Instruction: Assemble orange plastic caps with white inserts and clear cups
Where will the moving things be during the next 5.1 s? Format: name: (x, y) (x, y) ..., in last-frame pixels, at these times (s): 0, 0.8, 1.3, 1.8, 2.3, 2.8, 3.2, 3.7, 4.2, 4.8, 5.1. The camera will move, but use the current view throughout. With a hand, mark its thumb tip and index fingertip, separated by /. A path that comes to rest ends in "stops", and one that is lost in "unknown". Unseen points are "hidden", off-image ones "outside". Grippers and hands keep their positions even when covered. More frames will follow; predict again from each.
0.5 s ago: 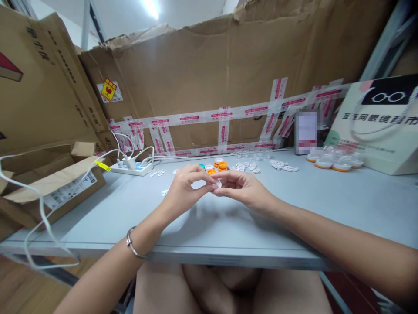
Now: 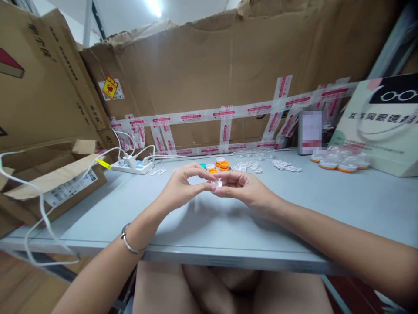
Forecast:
small white gear: hidden hidden hidden hidden hidden hidden (170, 188) (181, 179) (213, 186) hidden hidden
left hand: (214, 186)/(215, 181) (212, 180)/(209, 186) (215, 183)/(209, 187) (216, 185)/(209, 188) (217, 191)/(211, 190) (180, 174)/(179, 175) (169, 189)/(172, 190) (183, 182)/(184, 183) (213, 187)/(211, 190) (207, 186)/(202, 179) (166, 184)/(168, 184)

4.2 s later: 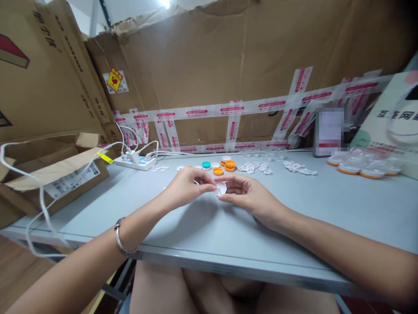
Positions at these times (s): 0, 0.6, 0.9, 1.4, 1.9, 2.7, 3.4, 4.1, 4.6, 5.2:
clear round cup with white insert: (221, 188) (218, 190) (218, 190) (216, 191) (214, 198) (212, 201) (215, 189) stops
small white gear: hidden hidden hidden (170, 189) (206, 192) hidden hidden hidden hidden hidden
left hand: (217, 188)/(216, 191) (211, 186)/(206, 179) (167, 182)/(169, 182) (168, 188)/(171, 190) (201, 192)/(205, 195) (209, 189)/(216, 196) (216, 192)/(210, 190) (217, 191)/(210, 193) (219, 192)/(213, 192) (219, 191)/(214, 192)
right hand: (218, 198)/(213, 182) (217, 198)/(213, 182) (216, 198)/(213, 182) (215, 200)/(210, 184) (215, 205)/(209, 187) (215, 209)/(206, 194) (218, 186)/(214, 181) (217, 186)/(214, 182) (216, 189)/(217, 185) (218, 187)/(219, 186)

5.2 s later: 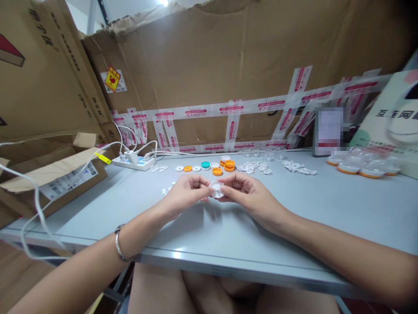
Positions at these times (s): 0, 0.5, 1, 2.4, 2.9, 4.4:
left hand: (219, 191)/(213, 192) (220, 189)/(215, 189) (215, 183)/(214, 185) (216, 189)/(215, 191) (216, 187)/(216, 190) (218, 188)/(209, 183)
right hand: (217, 187)/(219, 186) (220, 185)/(219, 183) (220, 193)/(215, 177) (219, 187)/(218, 182) (221, 186)/(221, 182) (217, 199)/(215, 183)

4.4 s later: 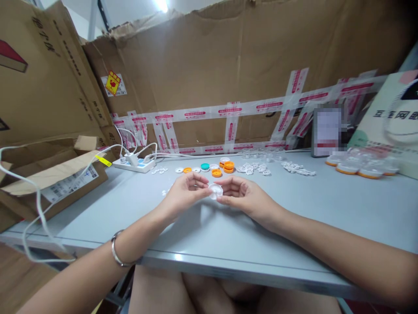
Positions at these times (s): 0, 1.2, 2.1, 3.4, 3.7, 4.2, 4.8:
clear round cup with white insert: (216, 192) (231, 173) (232, 179) (227, 186) (225, 188) (225, 192) hidden
orange plastic cap: (217, 173) (224, 165) (229, 174) (226, 183) (223, 185) (223, 188) (227, 192)
left hand: (216, 190)/(208, 185) (221, 168)/(222, 164) (227, 177)/(234, 168) (219, 183)/(235, 180) (221, 188)/(234, 185) (264, 172)/(268, 171) (291, 169)/(295, 172)
right hand: (216, 201)/(213, 185) (231, 178)/(227, 168) (233, 180)/(227, 175) (229, 190)/(223, 183) (227, 185)/(222, 183) (223, 187)/(221, 181) (228, 194)/(227, 186)

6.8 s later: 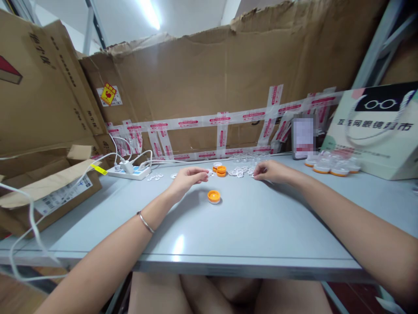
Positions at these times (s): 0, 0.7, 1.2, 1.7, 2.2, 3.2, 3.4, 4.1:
white plastic holder insert: (210, 174) (218, 182) (220, 182) (220, 183) (223, 183) (220, 178) (220, 179) (220, 175)
white perforated plastic insert: (252, 174) (227, 176) (222, 179) (223, 181) (225, 183) (223, 177) (223, 178) (223, 173)
left hand: (208, 174)/(209, 174) (218, 182)/(217, 181) (221, 180)/(218, 181) (222, 182)/(219, 182) (224, 185)/(221, 184) (222, 181)/(218, 180) (222, 180)/(218, 180) (220, 178)/(215, 178)
right hand: (254, 179)/(256, 177) (228, 181)/(224, 174) (222, 182)/(220, 179) (221, 185)/(220, 180) (222, 188)/(223, 182) (222, 183)/(219, 176) (221, 182)/(218, 176) (228, 170)/(228, 171)

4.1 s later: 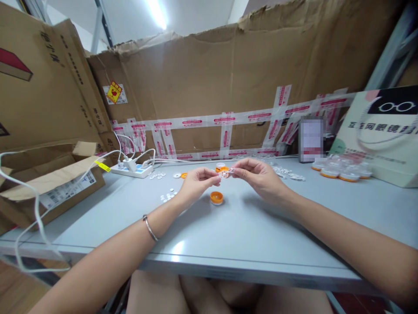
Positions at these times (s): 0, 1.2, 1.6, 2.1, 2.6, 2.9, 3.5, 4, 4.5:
white perforated plastic insert: hidden hidden hidden hidden hidden hidden (253, 174) (254, 177) (244, 169)
right hand: (232, 171)/(232, 172) (227, 177)/(228, 176) (226, 177)/(228, 175) (227, 178)/(228, 175) (227, 178)/(230, 174) (227, 175)/(225, 180) (255, 173)/(256, 172) (253, 182)/(257, 179) (242, 170)/(250, 167)

